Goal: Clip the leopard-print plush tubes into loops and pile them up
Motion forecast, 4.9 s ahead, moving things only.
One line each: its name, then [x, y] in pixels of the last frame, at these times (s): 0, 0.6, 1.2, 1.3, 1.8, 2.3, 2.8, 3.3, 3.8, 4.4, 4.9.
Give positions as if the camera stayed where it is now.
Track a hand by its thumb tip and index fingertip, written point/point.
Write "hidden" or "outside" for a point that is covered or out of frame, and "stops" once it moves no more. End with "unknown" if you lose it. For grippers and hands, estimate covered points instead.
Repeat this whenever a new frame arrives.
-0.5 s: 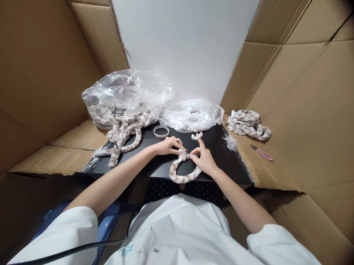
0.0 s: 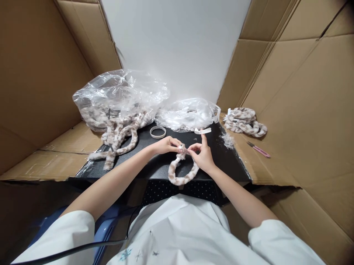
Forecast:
leopard-print plush loop: [183, 167] [183, 156] [185, 153] [185, 154] [184, 155] [183, 153] [180, 151] [186, 153] [187, 150] [187, 150] [186, 156]
small white clip strip: [203, 131] [204, 125] [196, 135] [191, 138] [187, 138] [186, 137] [185, 145] [179, 149] hidden hidden [188, 144]
left hand: [183, 152]/[183, 154] [187, 144]/[185, 147] [186, 139]/[186, 141] [186, 139]/[185, 140] [187, 140]/[184, 139] [186, 137]/[184, 138] [187, 138]/[183, 140] [188, 142]/[185, 143] [187, 140]/[185, 143] [190, 145]/[188, 147] [190, 145]/[187, 139]
right hand: [189, 150]/[198, 129] [186, 139]/[198, 123] [195, 132]/[194, 140] [190, 136]/[191, 144] [186, 140]/[188, 147] [184, 141]/[186, 148] [189, 131]/[184, 141] [192, 138]/[185, 147] [195, 135]/[182, 142] [190, 137]/[188, 138] [187, 143]/[187, 141]

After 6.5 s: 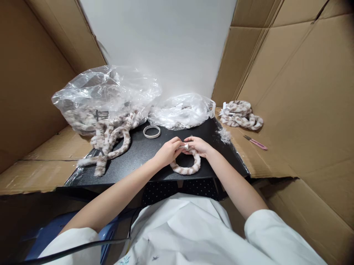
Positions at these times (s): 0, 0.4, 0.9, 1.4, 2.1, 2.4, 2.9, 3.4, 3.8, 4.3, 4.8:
small white clip strip: [186, 146] [185, 141] [184, 142] [182, 143] [183, 142] [181, 144] [182, 145] [182, 148] [184, 144] [186, 139] [185, 141]
right hand: [182, 144]/[185, 141] [182, 142]/[187, 134] [181, 144]/[187, 135] [180, 147]/[185, 136] [181, 145]/[185, 138] [181, 147]/[183, 142] [183, 147]/[183, 143] [186, 136]/[186, 135] [183, 144]/[184, 144] [185, 140]/[192, 133] [183, 144]/[191, 135]

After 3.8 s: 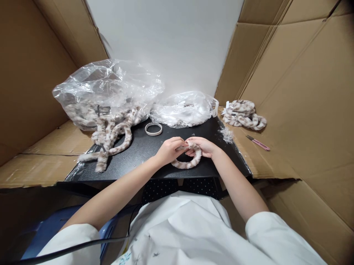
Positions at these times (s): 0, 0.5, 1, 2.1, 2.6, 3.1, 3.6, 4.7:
small white clip strip: [186, 142] [189, 137] [188, 139] [185, 147] [184, 145] [183, 143] [185, 144] [175, 155]
left hand: [188, 148]/[188, 149] [187, 145]/[188, 145] [188, 146]/[186, 146] [188, 147]/[181, 145] [186, 146]/[182, 144] [185, 142]/[183, 142] [186, 144]/[183, 141] [184, 144]/[184, 150]
right hand: [185, 142]/[186, 142] [187, 138]/[195, 131] [186, 142]/[195, 133] [187, 148]/[188, 142] [188, 147]/[187, 147] [186, 146]/[187, 142] [184, 147]/[184, 145] [182, 149]/[183, 151]

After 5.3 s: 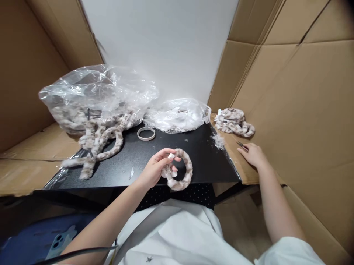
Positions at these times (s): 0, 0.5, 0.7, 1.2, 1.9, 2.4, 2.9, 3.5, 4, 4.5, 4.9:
leopard-print plush loop: [178, 169] [178, 166] [180, 164] [183, 162] [182, 163] [182, 163] [181, 164] [183, 163] [178, 151] [159, 149] [154, 148]
small white clip strip: [171, 158] [171, 155] [172, 153] hidden hidden hidden hidden hidden [173, 147] [162, 149] [162, 159]
pink thread snips: [244, 146] [229, 142] [221, 139] [185, 151] [182, 153] [182, 153] hidden hidden [236, 146] [241, 151] [241, 151]
left hand: [175, 157]/[175, 153] [177, 156]/[176, 150] [178, 153]/[177, 148] [178, 153]/[177, 143] [177, 155]/[176, 142] [176, 155]/[175, 143] [177, 155]/[174, 143] [179, 154]/[174, 143] [174, 144]/[175, 139] [162, 138]/[160, 133] [164, 145]/[162, 141]

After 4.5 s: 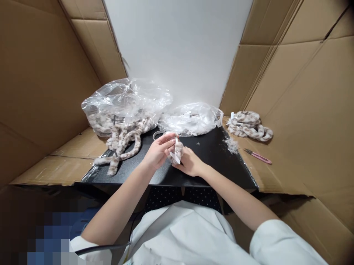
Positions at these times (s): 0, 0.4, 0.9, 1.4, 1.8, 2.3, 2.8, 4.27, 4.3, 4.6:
leopard-print plush loop: [175, 151] [172, 149] [182, 151] [187, 155] [188, 157] [186, 159] [194, 147] [245, 119] stops
small white clip strip: [178, 151] [179, 160] [183, 145] [192, 147] [197, 143] [195, 145] hidden [238, 123] stops
leopard-print plush tube: [134, 149] [134, 149] [134, 149] [134, 149] [134, 149] [134, 149] [134, 149] [135, 104] [135, 99] [171, 104]
left hand: [176, 141]/[175, 136] [179, 147]/[177, 143] [180, 147]/[178, 143] [186, 145]/[186, 143] [188, 146]/[182, 154] [188, 151]/[183, 156] [184, 141]/[185, 149] [134, 106]/[131, 108] [135, 102]/[132, 105] [165, 103]/[160, 109]
right hand: [174, 165]/[169, 153] [206, 146]/[214, 139] [185, 148]/[184, 146] [188, 140]/[189, 141] [189, 146]/[191, 146] [186, 145]/[189, 147] [200, 127]/[202, 131] [172, 135]/[169, 128] [172, 133]/[169, 126] [175, 129]/[179, 121]

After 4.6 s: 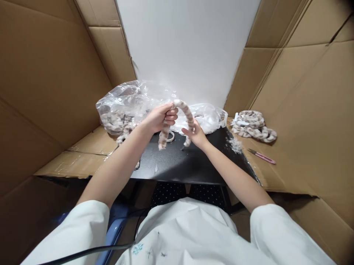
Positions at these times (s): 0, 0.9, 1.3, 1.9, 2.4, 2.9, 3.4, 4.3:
leopard-print plush tube: [179, 104] [177, 128] [172, 124] [183, 148] [194, 137] stops
left hand: [174, 103]/[169, 109] [162, 120]/[159, 127] [163, 116]/[167, 118] [186, 132]/[183, 138] [192, 139]/[191, 142] [193, 139]/[192, 143] [193, 139]/[192, 143] [192, 139]/[189, 144]
right hand: [182, 128]/[185, 120] [187, 136]/[191, 141] [190, 141]/[190, 137] [183, 144]/[177, 141] [192, 132]/[191, 136] [193, 133]/[194, 134] [189, 137]/[190, 138] [192, 136]/[193, 135]

